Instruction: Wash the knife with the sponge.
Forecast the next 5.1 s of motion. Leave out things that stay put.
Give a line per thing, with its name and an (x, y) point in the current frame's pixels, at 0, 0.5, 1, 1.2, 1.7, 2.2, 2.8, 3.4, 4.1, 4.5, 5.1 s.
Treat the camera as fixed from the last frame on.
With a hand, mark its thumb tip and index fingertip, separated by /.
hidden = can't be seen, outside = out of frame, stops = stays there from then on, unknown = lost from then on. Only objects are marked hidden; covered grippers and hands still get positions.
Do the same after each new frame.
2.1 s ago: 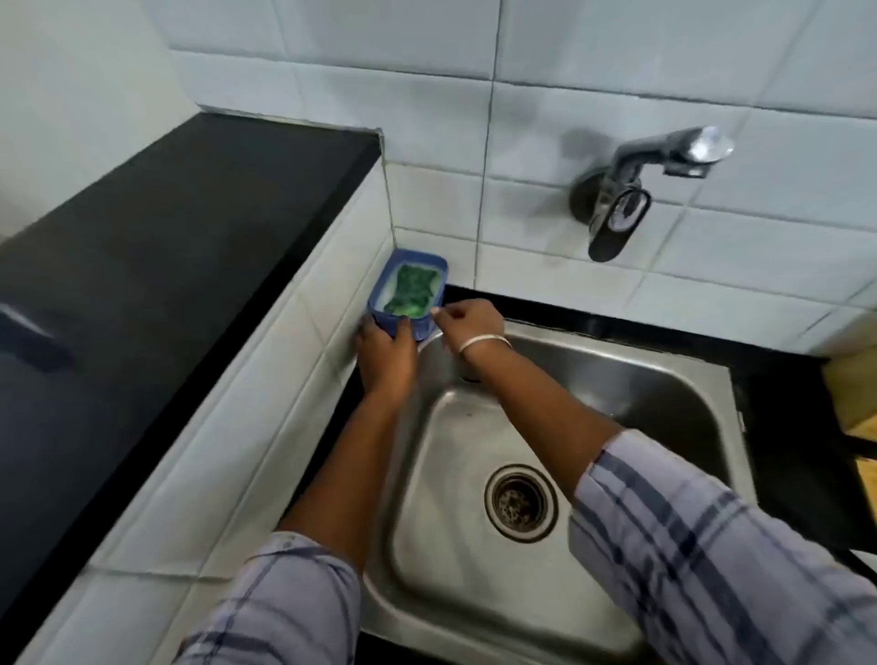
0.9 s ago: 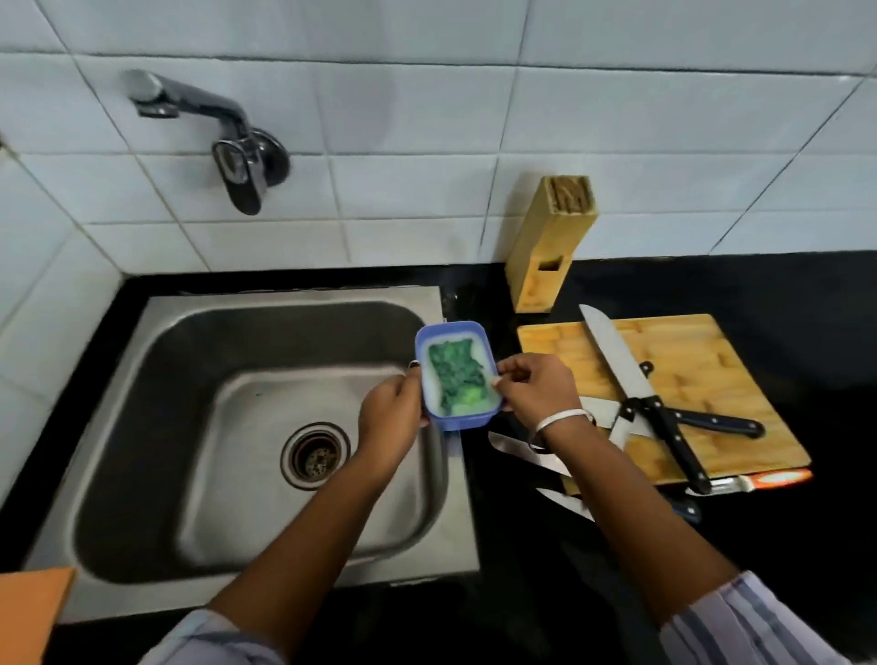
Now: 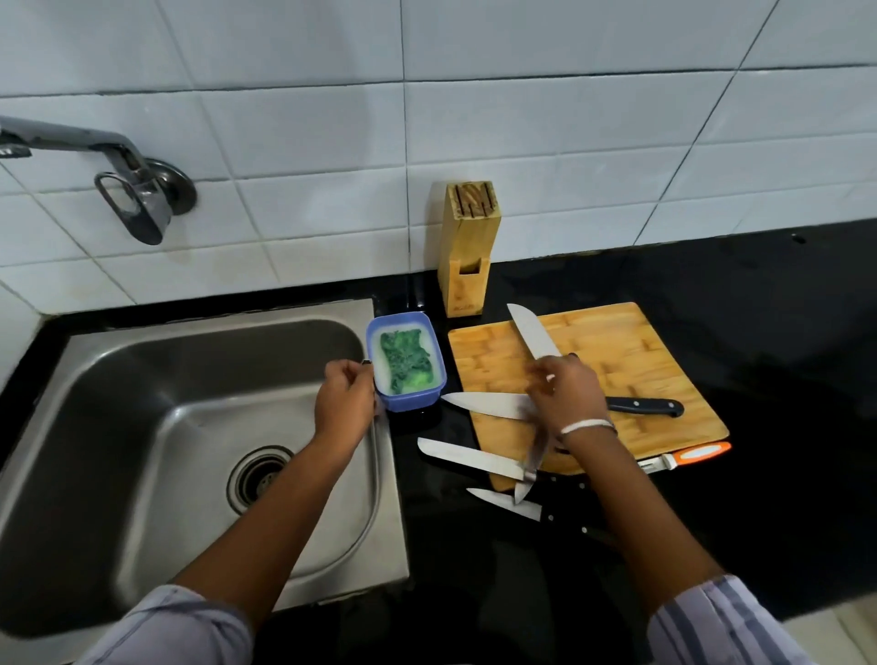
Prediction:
green sponge: (407, 359) (407, 359) (407, 359) (407, 359) (388, 344) (383, 327) (378, 342) (318, 356) (232, 377) (245, 376) (251, 390)
black-handled santoku knife: (545, 355) (552, 369) (338, 378) (292, 390) (277, 397) (280, 393) (280, 404) (278, 408) (236, 415) (235, 434) (247, 399)
left hand: (366, 365)/(364, 372) (387, 363)/(370, 359) (313, 378)/(359, 381) (300, 388)/(318, 382) (278, 395)/(299, 397) (285, 392)/(301, 396) (282, 404)/(300, 403) (280, 407)/(297, 409) (243, 428)/(252, 437) (212, 426)/(263, 442) (236, 423)/(257, 436)
right hand: (529, 381)/(528, 366) (558, 392)/(571, 385) (348, 411)/(355, 389) (321, 385)/(341, 371) (382, 362)/(420, 326) (375, 343)/(407, 314) (382, 325)/(389, 329) (382, 323)/(388, 337) (232, 393)/(239, 367) (260, 389)/(256, 378) (237, 410)/(249, 420)

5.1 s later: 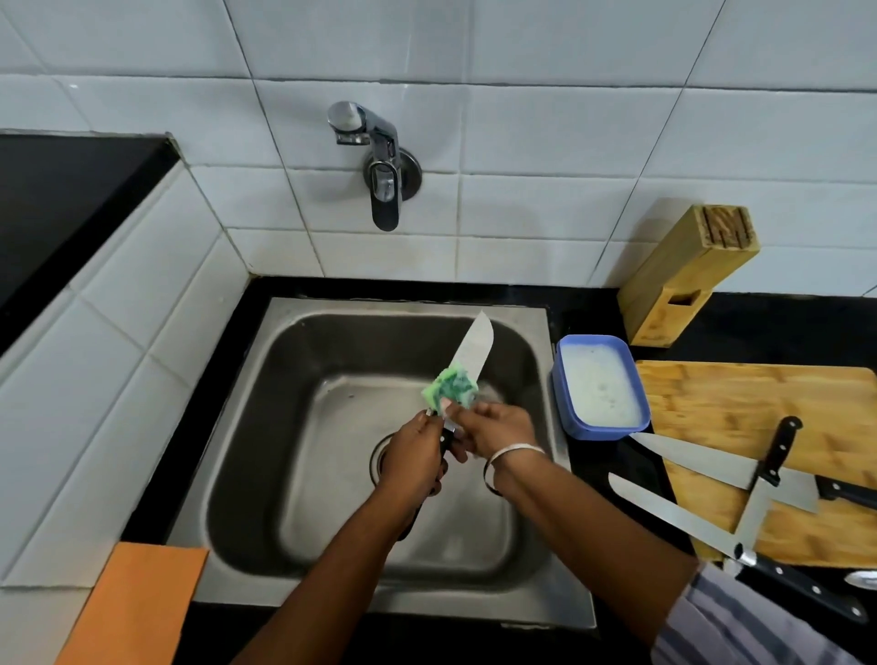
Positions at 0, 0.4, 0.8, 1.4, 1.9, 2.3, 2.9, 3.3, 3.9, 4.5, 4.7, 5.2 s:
green sponge: (451, 388) (447, 382) (482, 339) (460, 375) (483, 370) (428, 427) (442, 440) (469, 377) (433, 437) (450, 454) (455, 432) (523, 482)
black-handled santoku knife: (449, 398) (449, 384) (450, 407) (473, 389) (394, 416) (391, 404) (393, 394) (435, 395) (399, 411) (391, 418) (432, 428) (470, 456)
left hand: (437, 419)/(455, 436) (434, 412)/(454, 428) (440, 404)/(462, 426) (446, 399)/(467, 420) (405, 397)/(421, 401) (407, 380)/(421, 376) (409, 367)/(425, 358) (451, 374)/(478, 397) (405, 386)/(430, 395) (400, 400)/(424, 403) (435, 415)/(466, 423) (465, 448)/(477, 458)
right hand: (440, 407)/(448, 418) (442, 407)/(439, 407) (470, 362)/(468, 362) (452, 399)/(452, 396) (477, 375)/(477, 369) (410, 443)/(423, 427) (429, 455)/(434, 443) (448, 368)/(455, 383) (418, 457)/(428, 407) (416, 466)/(429, 471) (435, 440)/(433, 449) (508, 494)/(507, 494)

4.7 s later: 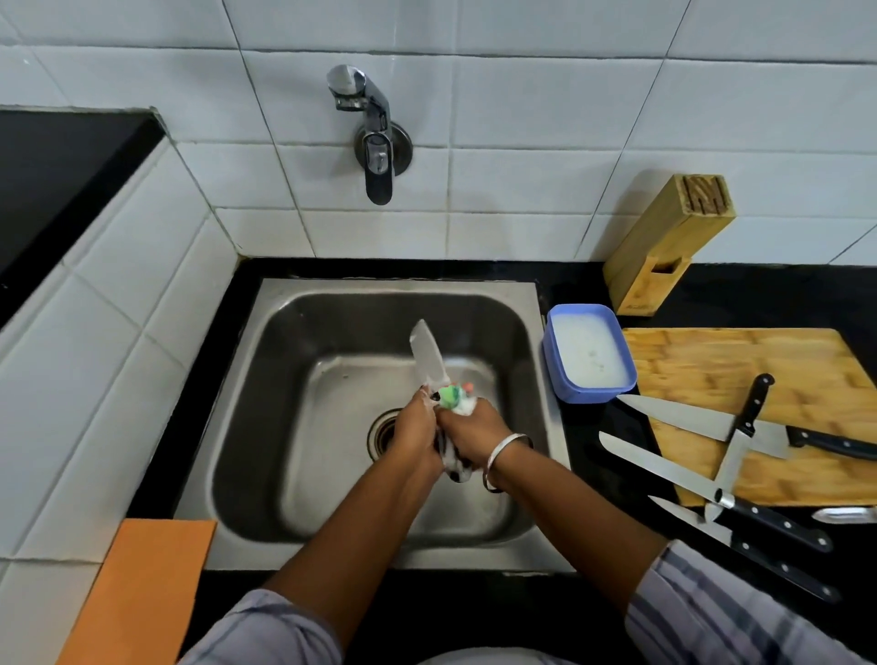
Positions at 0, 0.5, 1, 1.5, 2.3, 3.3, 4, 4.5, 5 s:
green sponge: (454, 398) (519, 443) (681, 458) (620, 461) (557, 325) (467, 359) (526, 290) (542, 290) (443, 383)
black-handled santoku knife: (437, 384) (458, 419) (488, 438) (494, 442) (489, 476) stops
long narrow black-handled bread knife: (710, 491) (710, 491) (710, 491) (770, 498) (545, 422) (479, 380) (483, 392) (488, 386) (421, 351)
left hand: (433, 385)/(462, 391) (461, 418)/(473, 426) (504, 443)/(509, 460) (492, 433)/(501, 435) (492, 370)/(551, 419) (444, 353)/(461, 419) (471, 349)/(467, 411) (476, 350)/(467, 409) (422, 338)/(450, 340)
right hand: (434, 407)/(432, 415) (505, 455)/(504, 456) (687, 453)/(667, 442) (619, 462)/(632, 436) (526, 330)/(548, 339) (454, 388)/(470, 364) (515, 298)/(522, 293) (533, 290)/(536, 294) (430, 401)/(437, 379)

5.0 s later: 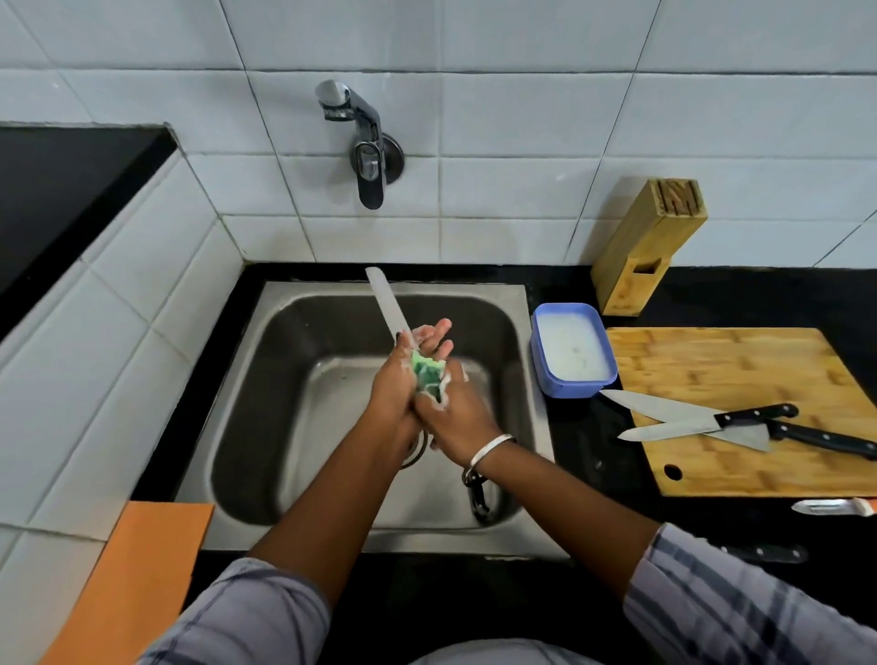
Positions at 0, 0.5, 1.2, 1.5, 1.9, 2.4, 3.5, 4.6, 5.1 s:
green sponge: (429, 373) (454, 389) (472, 410) (512, 437) (672, 412) (717, 415) (475, 337) (536, 286) (537, 275)
long narrow black-handled bread knife: (404, 339) (421, 360) (438, 386) (463, 411) (487, 422) (495, 421) (487, 447) stops
slim black-handled utility knife: (714, 422) (714, 422) (714, 422) (714, 422) (714, 422) (690, 431) (469, 326) (503, 358) (501, 356)
left hand: (410, 332)/(437, 333) (430, 359)/(460, 365) (451, 385)/(471, 384) (473, 402)/(482, 404) (500, 432)/(511, 427) (512, 414)/(513, 425) (456, 337)/(477, 381) (489, 353)/(489, 408) (483, 355)/(485, 392)
right hand: (416, 390)/(424, 370) (435, 384)/(431, 385) (448, 420)/(453, 420) (496, 443)/(506, 450) (662, 424)/(667, 407) (716, 410)/(712, 405) (479, 316)/(470, 317) (531, 285)/(534, 286) (527, 276)/(539, 274)

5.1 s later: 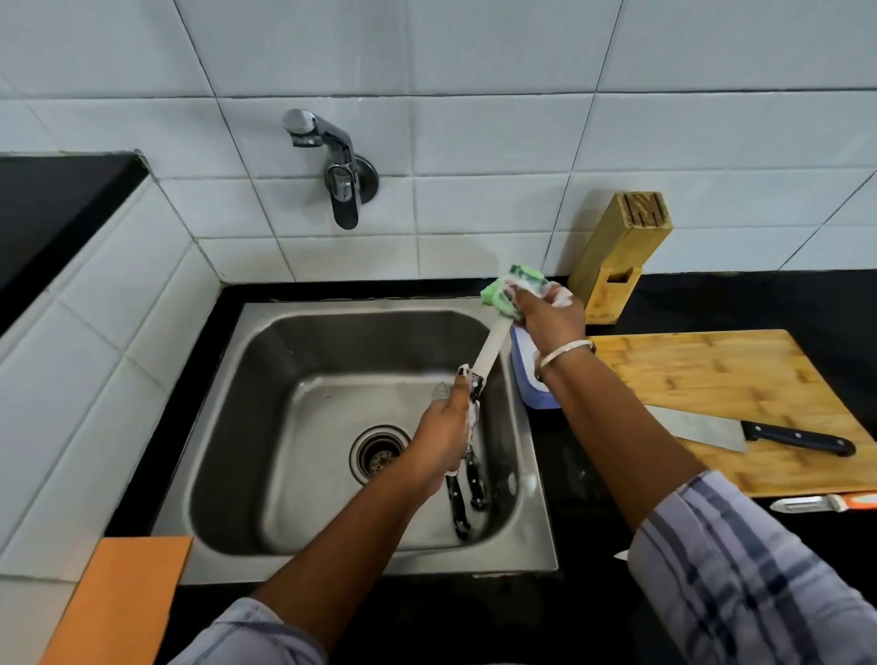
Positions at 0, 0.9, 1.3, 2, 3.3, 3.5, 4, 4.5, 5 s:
green sponge: (513, 289) (474, 356) (462, 363) (485, 454) (809, 403) (845, 384) (562, 371) (529, 343) (482, 346)
slim black-handled utility knife: (481, 370) (476, 335) (437, 359) (421, 435) (464, 469) stops
large pointed chef's knife: (721, 432) (721, 432) (721, 432) (721, 432) (778, 421) (803, 401) (531, 346) (472, 371) (478, 376)
left hand: (463, 371)/(467, 407) (466, 372)/(481, 353) (447, 360)/(465, 370) (432, 428)/(438, 435) (473, 370)/(485, 376) (498, 350)/(515, 362) (473, 329)/(508, 351) (461, 361)/(485, 368) (457, 353)/(489, 385)
right hand: (503, 291)/(514, 288) (443, 353)/(453, 351) (449, 355)/(443, 386) (461, 460)/(474, 482) (780, 440)/(815, 435) (816, 419)/(847, 405) (538, 379)/(554, 383) (534, 316)/(523, 301) (507, 361)/(487, 325)

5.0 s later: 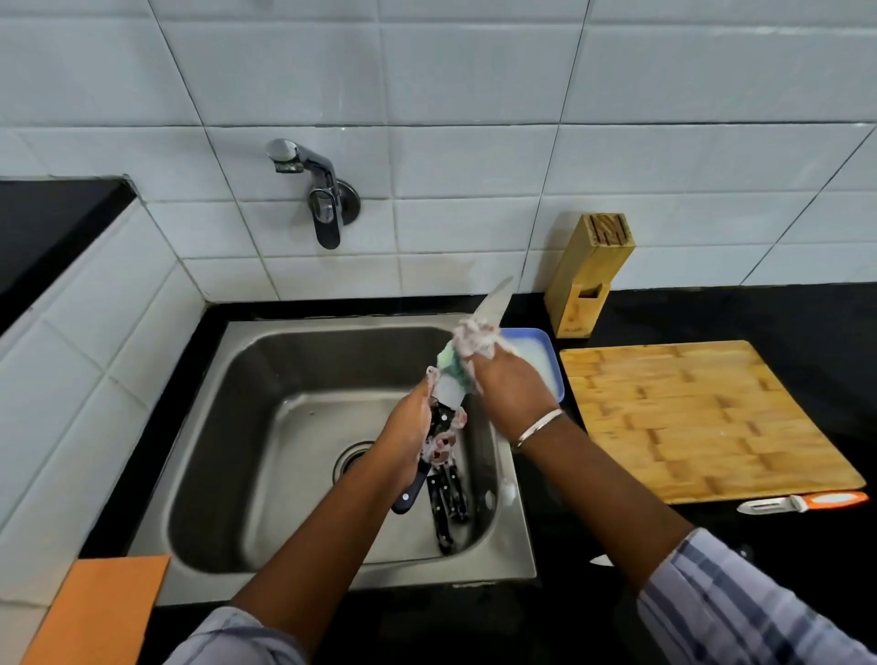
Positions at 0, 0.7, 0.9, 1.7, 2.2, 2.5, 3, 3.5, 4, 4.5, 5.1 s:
green sponge: (459, 359) (458, 379) (529, 297) (441, 370) (452, 375) (503, 309) (405, 383) (425, 432) (412, 467) (450, 497) (692, 540)
large pointed chef's knife: (452, 387) (450, 392) (454, 386) (450, 372) (462, 366) (457, 380) (386, 349) (414, 378) (396, 433) (419, 458) (448, 461)
left hand: (435, 366)/(467, 398) (433, 371)/(465, 409) (425, 363)/(478, 403) (411, 351)/(427, 402) (427, 344)/(426, 400) (434, 357)/(424, 404) (400, 352)/(416, 351) (435, 390)/(441, 397) (408, 443)/(427, 454) (425, 465)/(442, 472) (471, 468)/(475, 486)
right hand: (483, 373)/(464, 340) (475, 398)/(462, 385) (550, 286)/(546, 293) (459, 366)/(448, 360) (465, 374)/(454, 364) (522, 295)/(520, 296) (420, 384)/(417, 385) (418, 387)/(407, 420) (398, 468)/(407, 481) (453, 502)/(454, 476) (699, 563)/(685, 531)

